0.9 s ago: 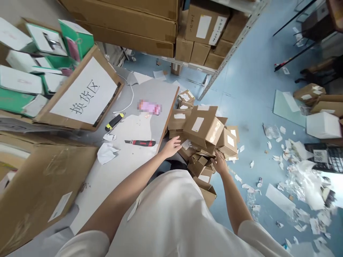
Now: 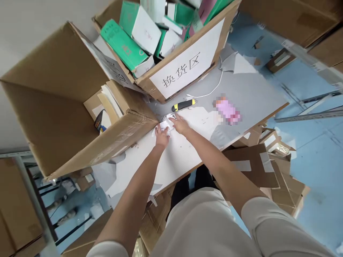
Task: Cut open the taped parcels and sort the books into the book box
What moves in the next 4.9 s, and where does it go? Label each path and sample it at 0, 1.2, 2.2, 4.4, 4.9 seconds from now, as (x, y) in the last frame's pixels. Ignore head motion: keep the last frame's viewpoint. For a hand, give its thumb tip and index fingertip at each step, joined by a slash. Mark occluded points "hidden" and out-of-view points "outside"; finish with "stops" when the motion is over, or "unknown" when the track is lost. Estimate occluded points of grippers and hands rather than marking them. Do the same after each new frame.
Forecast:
crumpled white paper scraps: (166, 126) (294, 199) hidden hidden hidden
red and black utility knife: (196, 144) (196, 144) (187, 138) hidden hidden
taped cardboard parcel with white labels: hidden hidden hidden (160, 240) (152, 243)
left hand: (170, 137)/(168, 128) (277, 202)/(287, 186) (154, 195)/(150, 184) unknown

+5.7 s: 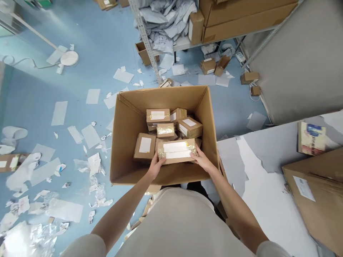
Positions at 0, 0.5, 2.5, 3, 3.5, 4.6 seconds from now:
taped cardboard parcel with white labels: (177, 151) (250, 157) (258, 161) (259, 156) (252, 153) (254, 158)
left hand: (165, 157)/(162, 148) (236, 165)/(226, 148) (252, 165)/(249, 166) (252, 169)/(239, 152) (245, 160)/(233, 149) (245, 176)/(238, 163)
right hand: (190, 153)/(195, 142) (281, 166)/(275, 153) (275, 154)/(280, 150) (293, 168)/(285, 164) (274, 168)/(271, 162) (274, 175)/(271, 164)

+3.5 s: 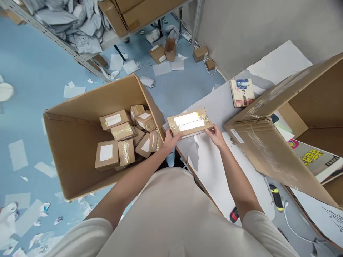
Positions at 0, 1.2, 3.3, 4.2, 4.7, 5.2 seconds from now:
taped cardboard parcel with white labels: (146, 120) (146, 120) (144, 122) (180, 150) (207, 142) (207, 141)
left hand: (180, 133)/(173, 127) (185, 146)/(181, 137) (130, 120)/(133, 121) (139, 199)/(128, 164) (200, 162)/(194, 149) (197, 160)/(190, 148)
right hand: (205, 130)/(207, 125) (209, 135)/(209, 128) (147, 126)/(154, 121) (214, 168)/(222, 142) unknown

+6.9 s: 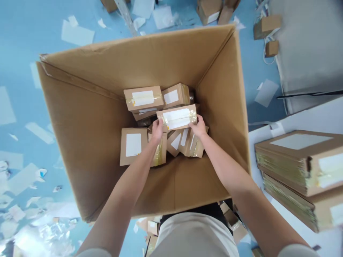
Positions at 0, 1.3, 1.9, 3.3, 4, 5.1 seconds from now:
slim taped cardboard parcel with white labels: (177, 118) outside outside (318, 243) outside (327, 251)
left hand: (161, 120)/(161, 121) outside (332, 251)/(324, 224) (313, 228)/(303, 211) (334, 253)/(314, 233) (309, 240)/(303, 219)
right hand: (189, 125)/(195, 115) outside unknown

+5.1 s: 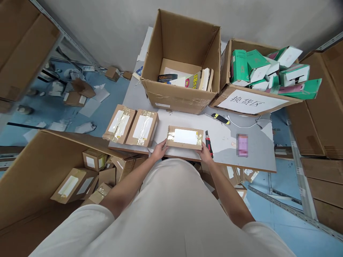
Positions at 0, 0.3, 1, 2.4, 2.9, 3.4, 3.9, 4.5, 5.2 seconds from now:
red and black utility knife: (208, 143) (208, 143) (208, 143) (209, 137) (216, 129) (182, 133) (180, 133) (184, 133) (214, 142)
left hand: (169, 147)/(168, 140) (169, 140)/(168, 140) (165, 139)/(166, 137) (167, 131)/(166, 135) (177, 149)/(178, 139) (176, 147)/(178, 138) (173, 143)/(177, 141) stops
right hand: (195, 151)/(197, 139) (198, 145)/(196, 143) (202, 142)/(198, 141) (205, 140)/(206, 138) (212, 137)/(214, 129) (186, 137)/(174, 132) (187, 138)/(176, 133) (190, 139)/(179, 135) (225, 149)/(209, 143)

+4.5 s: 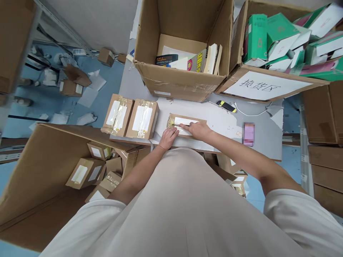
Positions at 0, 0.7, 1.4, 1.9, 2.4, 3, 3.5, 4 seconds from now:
red and black utility knife: (186, 126) (218, 135) (213, 133) (217, 135) (223, 140) (206, 123) (204, 149) (215, 123)
left hand: (175, 135)/(179, 133) (175, 135)/(179, 133) (186, 136)/(181, 115) (185, 134)/(181, 114) (188, 133)/(181, 114) (183, 137)/(181, 127) (184, 110)/(186, 104) (173, 128)/(169, 129)
right hand: (193, 131)/(181, 126) (230, 141)/(214, 134) (213, 135)/(212, 126) (216, 138)/(212, 128) (221, 143)/(219, 133) (201, 124)/(204, 122) (205, 145)/(203, 145) (214, 123)/(212, 121)

